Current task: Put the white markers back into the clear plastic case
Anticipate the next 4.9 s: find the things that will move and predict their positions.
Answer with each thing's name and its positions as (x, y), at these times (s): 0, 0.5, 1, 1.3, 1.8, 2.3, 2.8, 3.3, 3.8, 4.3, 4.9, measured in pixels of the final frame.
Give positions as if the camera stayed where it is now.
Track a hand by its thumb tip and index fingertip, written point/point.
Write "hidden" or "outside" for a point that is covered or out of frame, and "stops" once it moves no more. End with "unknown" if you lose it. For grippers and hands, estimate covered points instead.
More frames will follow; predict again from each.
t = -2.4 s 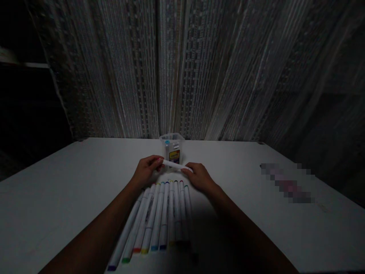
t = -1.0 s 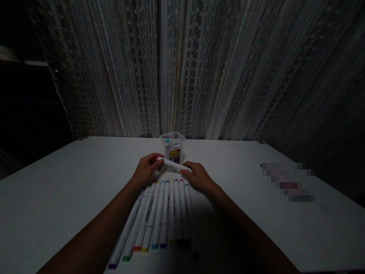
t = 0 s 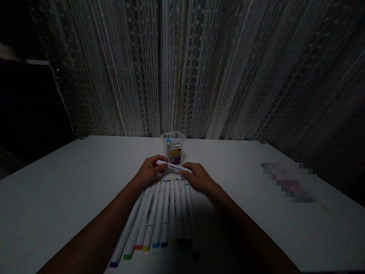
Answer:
white marker with pink ends: (174, 166) (174, 166) (173, 166) (172, 166) (172, 167) (173, 167) (173, 167) (173, 167) (175, 165) (178, 161) (176, 158)
left hand: (169, 164)/(167, 162) (169, 163)/(167, 162) (169, 164)/(166, 164) (169, 163)/(165, 163) (169, 164)/(167, 165) (170, 164)/(167, 165) (171, 164)/(167, 165) (170, 164)/(167, 165) (167, 161)/(165, 162) (162, 154)/(163, 157) (160, 154)/(159, 155)
right hand: (181, 171)/(179, 171) (182, 171)/(179, 171) (180, 172)/(178, 173) (179, 172)/(176, 171) (181, 172)/(178, 172) (181, 172)/(178, 171) (181, 172)/(178, 171) (181, 172)/(177, 170) (182, 168)/(182, 168) (187, 162)/(184, 164) (194, 157)/(193, 158)

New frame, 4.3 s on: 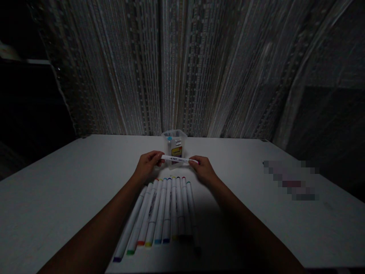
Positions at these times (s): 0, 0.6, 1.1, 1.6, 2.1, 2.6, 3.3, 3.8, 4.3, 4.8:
left hand: (163, 153)/(164, 155) (162, 152)/(160, 154) (162, 152)/(161, 154) (164, 155)/(162, 154) (167, 158)/(166, 158) (168, 159)/(167, 159) (166, 157)/(164, 157) (170, 161)/(169, 161) (171, 161)/(169, 162) (167, 158)/(166, 159)
right hand: (188, 161)/(185, 162) (195, 155)/(194, 156) (196, 152)/(198, 158) (196, 151)/(199, 160) (192, 157)/(193, 157) (189, 159)/(189, 159) (191, 157)/(192, 157) (189, 160)/(189, 159) (186, 161)/(187, 162) (189, 159)/(190, 159)

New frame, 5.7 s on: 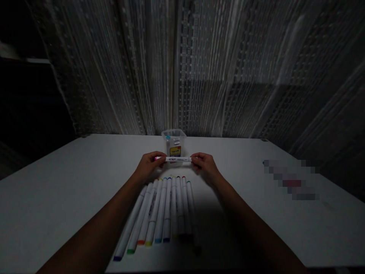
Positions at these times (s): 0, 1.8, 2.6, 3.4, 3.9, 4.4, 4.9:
left hand: (167, 157)/(166, 157) (168, 158)/(166, 158) (168, 157)/(169, 157) (171, 165)/(177, 161) (171, 166)/(177, 160) (169, 165)/(175, 158) (171, 166)/(177, 160)

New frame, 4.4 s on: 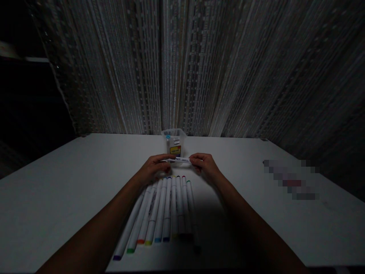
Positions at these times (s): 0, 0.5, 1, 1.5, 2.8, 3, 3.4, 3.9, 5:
white marker with pink ends: (179, 159) (178, 161) (180, 156) (178, 156) (185, 154) (185, 154) (183, 163) (175, 161) (187, 113)
left hand: (169, 164)/(175, 157) (171, 166)/(177, 160) (172, 163)/(173, 161) (175, 177)/(178, 167) (189, 178)/(189, 154) (188, 177)/(189, 154) (181, 166)/(186, 156) (166, 160)/(174, 154) (158, 153)/(157, 156)
right hand: (189, 159)/(188, 160) (188, 161)/(187, 162) (193, 157)/(192, 159) (194, 156)/(193, 158) (198, 155)/(197, 157) (197, 155)/(196, 157) (192, 159)/(190, 162) (176, 170)/(177, 148) (193, 93)/(195, 99)

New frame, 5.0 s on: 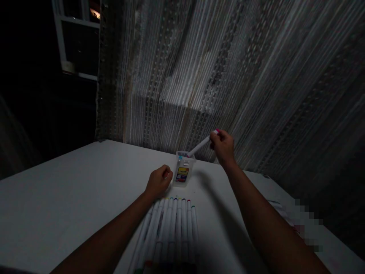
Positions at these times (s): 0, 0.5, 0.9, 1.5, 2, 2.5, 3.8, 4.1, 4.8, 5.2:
white marker with pink ends: (202, 143) (178, 166) (179, 171) stops
white marker with purple ends: (141, 237) (141, 237) (141, 237) (141, 237) (130, 237) (125, 197) (155, 177) stops
white marker with green ends: (149, 237) (149, 237) (149, 237) (149, 237) (138, 232) (144, 197) (157, 180) stops
white marker with orange ends: (155, 231) (155, 231) (155, 231) (155, 231) (151, 220) (147, 203) (162, 187) stops
white marker with yellow ends: (161, 231) (161, 231) (161, 231) (161, 231) (155, 222) (150, 206) (166, 191) stops
white marker with light blue ends: (167, 230) (167, 230) (167, 230) (167, 230) (167, 230) (167, 230) (172, 201) (182, 193) (188, 194) (173, 202)
white marker with dark blue ends: (173, 230) (173, 230) (173, 230) (173, 230) (173, 230) (173, 230) (173, 207) (182, 197) (189, 196) (177, 205)
white marker with yellow ends: (179, 230) (179, 230) (179, 230) (179, 230) (179, 230) (190, 213) (200, 194) (200, 195) (198, 190) (198, 188)
white marker with black ends: (184, 230) (184, 230) (184, 230) (184, 230) (199, 209) (197, 213) (223, 198) (227, 201) (228, 200) (228, 204)
white marker with red ends: (190, 231) (190, 231) (190, 231) (188, 221) (198, 202) (197, 205) (203, 188) (209, 191) (220, 193) (210, 189)
white marker with dark green ends: (196, 238) (196, 238) (196, 238) (195, 212) (218, 212) (215, 215) (206, 188) stops
left hand: (172, 173)/(170, 175) (177, 178)/(173, 163) (176, 180)/(175, 167) (168, 180)/(167, 175) (156, 216)/(166, 198) (141, 207)/(153, 192) (168, 209)/(175, 203) (182, 198)/(181, 196) (190, 196)/(185, 197) (184, 180)/(180, 186)
right hand: (212, 131)/(212, 135) (176, 158)/(180, 162) (177, 157)/(178, 162) (189, 226)/(191, 212) (199, 213)/(197, 196) (196, 221)/(194, 200) (202, 196)/(198, 184) (201, 197)/(199, 188) (199, 193)/(200, 192) (201, 186)/(199, 186)

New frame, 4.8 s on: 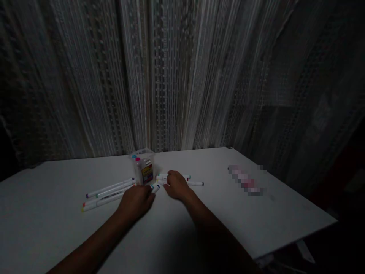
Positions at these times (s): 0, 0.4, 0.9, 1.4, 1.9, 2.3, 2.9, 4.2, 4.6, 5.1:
white marker with light blue ends: (150, 191) (133, 206) stops
white marker with dark blue ends: (152, 193) (139, 207) stops
white marker with yellow ends: (164, 183) (163, 180) (163, 182) (164, 183) (171, 197) (171, 196) (170, 200) stops
white marker with red ends: (179, 179) (168, 179) stops
left hand: (153, 192)/(150, 194) (139, 179)/(139, 186) (132, 183)/(132, 187) (141, 198)/(138, 200) (142, 192)/(140, 195) (139, 190)/(139, 195) (141, 195)/(142, 197) stops

